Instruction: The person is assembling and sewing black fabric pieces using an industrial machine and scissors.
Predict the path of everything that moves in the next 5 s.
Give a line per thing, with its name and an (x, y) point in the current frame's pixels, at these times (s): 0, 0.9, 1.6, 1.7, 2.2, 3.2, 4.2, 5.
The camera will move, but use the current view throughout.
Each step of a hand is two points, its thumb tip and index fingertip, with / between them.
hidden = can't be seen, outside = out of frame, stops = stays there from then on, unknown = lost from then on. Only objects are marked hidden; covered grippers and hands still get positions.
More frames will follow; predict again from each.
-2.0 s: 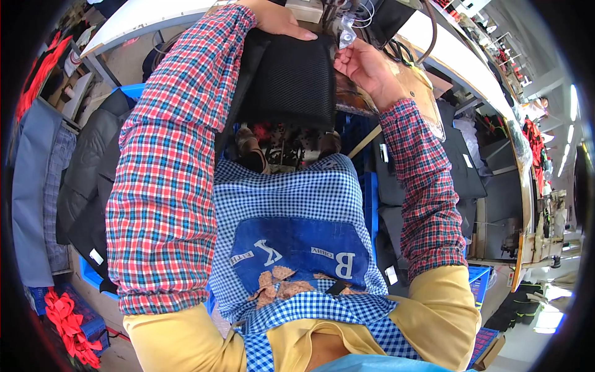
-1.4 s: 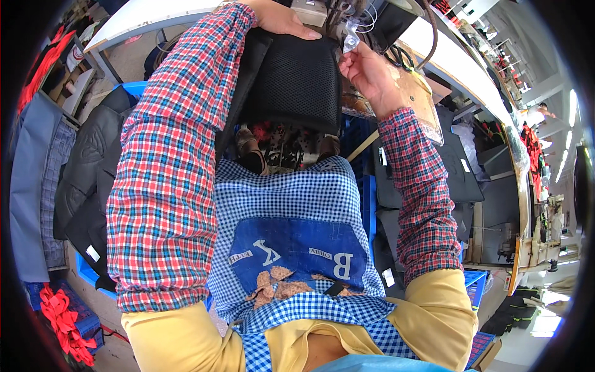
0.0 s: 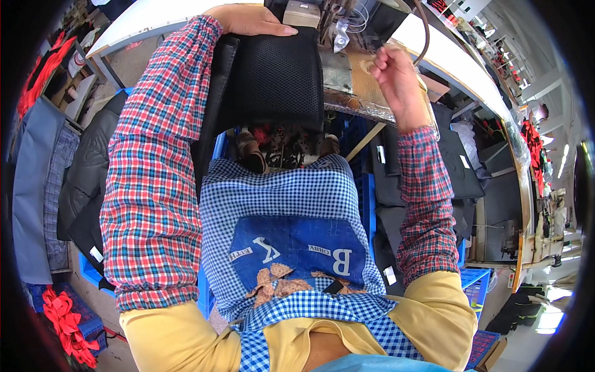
black mesh fabric panel: (270, 82) (287, 173) (440, 172) (436, 165) stops
black mesh fabric panel: hidden hidden hidden hidden (142, 201) (161, 239) (209, 129) (252, 67)
left hand: (288, 36)/(272, 36) (362, 147)/(316, 122) (297, 198)/(297, 163) (237, 193)/(233, 166) (153, 212)/(140, 220) (180, 224)/(174, 230) (229, 63)/(221, 61) (302, 28)/(291, 23)
right hand: (387, 48)/(384, 53) (342, 186)/(321, 171) (472, 216)/(473, 219) (456, 201)/(472, 205) (428, 175)/(437, 165) (372, 166)/(369, 150) (260, 121)/(253, 104) (299, 66)/(288, 61)

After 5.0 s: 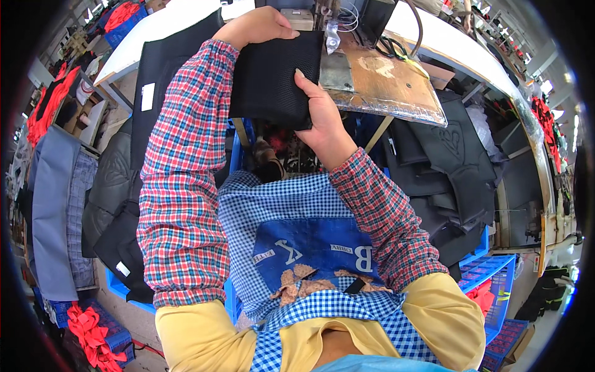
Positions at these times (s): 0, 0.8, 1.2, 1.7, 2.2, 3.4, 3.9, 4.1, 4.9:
black mesh fabric panel: (256, 79) (250, 118) (331, 187) (361, 203) (364, 115) (384, 142) (481, 163) (467, 138) (449, 148)
left hand: (297, 35)/(287, 31) (284, 58)/(263, 56) (289, 127)/(295, 116) (369, 118)/(356, 114) (348, 70)/(336, 77) (334, 84)/(321, 87) (254, 159)/(247, 146) (203, 180)/(199, 171) (194, 228)/(179, 232)
right hand: (299, 72)/(288, 69) (306, 105)/(294, 98) (441, 154)/(432, 136) (378, 107)/(374, 105) (348, 41)/(348, 41) (346, 51)/(342, 44) (523, 127)/(526, 126) (500, 134)/(512, 132) (424, 175)/(421, 163)

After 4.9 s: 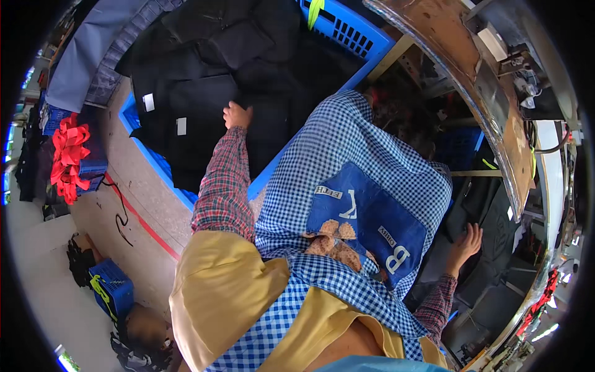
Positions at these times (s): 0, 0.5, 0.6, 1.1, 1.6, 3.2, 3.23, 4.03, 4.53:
black mesh fabric panel: (223, 116) (234, 119) (237, 118) (326, 99) (409, 42) (402, 116) (402, 123) (415, 218) (454, 206)
black mesh fabric panel: hidden hidden hidden hidden (319, 94) hidden hidden (313, 199) (368, 89)
left hand: (251, 109)/(232, 102) (270, 100)/(263, 87) (264, 84)/(260, 71) (400, 45)/(408, 28) (478, 34)/(475, 28) (473, 84)/(448, 55) (464, 86)/(433, 54) (485, 198)/(453, 169) (494, 111)/(481, 102)
right hand: (467, 234)/(473, 224) (459, 216)/(462, 205) (459, 199)/(463, 188) (411, 95)/(414, 62) (473, 66)/(469, 54) (491, 137)/(484, 116) (493, 147)/(486, 125) (464, 221)/(474, 210) (501, 165)/(496, 146)

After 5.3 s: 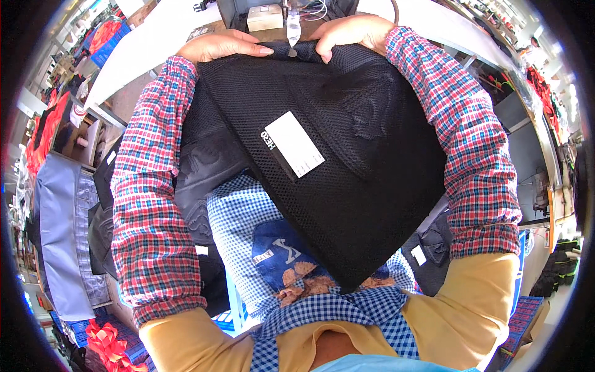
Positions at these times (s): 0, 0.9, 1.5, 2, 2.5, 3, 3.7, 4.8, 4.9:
black mesh fabric panel: (339, 149) (334, 151) (388, 180) (457, 147) (458, 154) (458, 163) stops
black mesh fabric panel: (205, 153) (201, 153) (217, 139) (270, 165) (342, 198) (336, 197) (333, 201) (346, 218) (346, 218)
black scissors with yellow ribbon: (368, 29) (368, 29) (368, 29) (368, 29) (368, 29) (368, 29) (356, 27) (418, 114) (417, 112)
left hand: (268, 50)/(266, 53) (264, 48)/(263, 49) (263, 54)/(259, 48) (311, 88)/(287, 92) (295, 144)/(291, 133) (338, 114)/(332, 108) (334, 150)/(338, 137) (354, 158)/(360, 146) (354, 160)/(362, 147)
right hand: (325, 60)/(312, 57) (326, 59)/(312, 48) (382, 92)/(361, 84) (447, 68)/(444, 56) (466, 132)/(455, 108) (354, 98)/(353, 98) (357, 32)/(356, 30) (423, 139)/(410, 103) (421, 134)/(408, 100)

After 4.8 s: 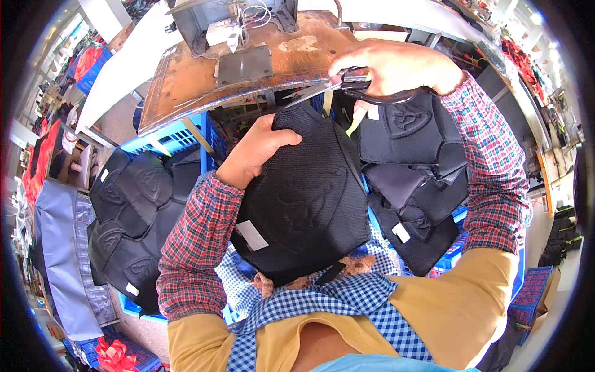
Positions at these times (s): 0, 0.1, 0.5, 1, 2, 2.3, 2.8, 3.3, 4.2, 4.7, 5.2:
black mesh fabric panel: (302, 195) (302, 195) (302, 196) (303, 187) (321, 117) (321, 114) (323, 119) (386, 141) (392, 112) stops
black scissors with yellow ribbon: (344, 83) (343, 82) (345, 84) (348, 38) hidden hidden hidden (331, 43) (331, 43) (349, 40) (364, 39)
left hand: (299, 138)/(307, 128) (300, 140)/(308, 128) (301, 139)/(309, 131) (298, 130)/(305, 123) (268, 47)/(272, 44) (266, 48)/(271, 44) (267, 55)/(273, 51) (302, 90)/(298, 68) (167, 216)/(164, 209) (185, 240)/(173, 239) (187, 187)/(174, 188)
right hand: (362, 108)/(343, 78) (360, 104)/(340, 75) (359, 99)/(341, 79) (342, 52)/(346, 36) (248, 39)/(247, 36) (244, 39)/(242, 36) (245, 45)/(246, 43) (403, 74)/(394, 69) (402, 72)/(411, 72) (347, 33)/(350, 26) (370, 40)/(367, 31)

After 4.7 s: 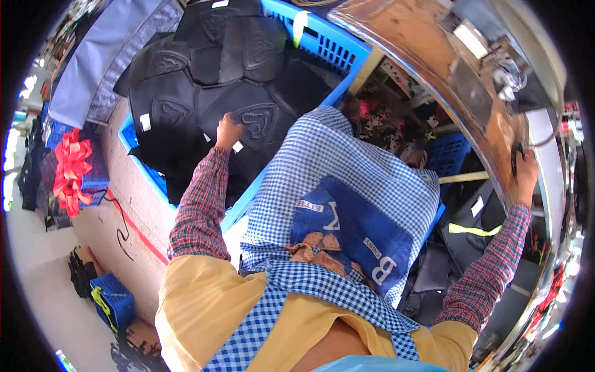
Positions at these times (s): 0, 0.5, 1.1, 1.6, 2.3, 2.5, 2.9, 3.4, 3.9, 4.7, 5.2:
black mesh fabric panel: (246, 126) (242, 116) (246, 97) (330, 62) (416, 33) (420, 34) (413, 32) (403, 41) (409, 215) (406, 209) (430, 179)
black mesh fabric panel: hidden hidden hidden (260, 137) (357, 89) (363, 83) (357, 83) (331, 87) (229, 206) (287, 156) (339, 94)
black scissors with yellow ribbon: (516, 158) (522, 169) stops
left hand: (240, 125)/(229, 113) (289, 86)/(276, 74) (261, 68)/(260, 55) (400, 17)/(395, 4) (471, 42)/(466, 32) (479, 49)/(480, 40) (472, 44)/(467, 36) (476, 54)/(469, 42) (441, 168)/(419, 140) (448, 139)/(438, 121) (468, 89)/(456, 77)
right hand: (520, 152)/(525, 149) (524, 176)/(529, 167) (388, 117)/(402, 80) (415, 58)/(413, 43) (467, 65)/(469, 58) (469, 69)/(470, 60) (468, 70)/(468, 61) (466, 85)/(466, 73) (530, 251)/(541, 228) (463, 189)/(462, 167) (490, 131)/(483, 112)

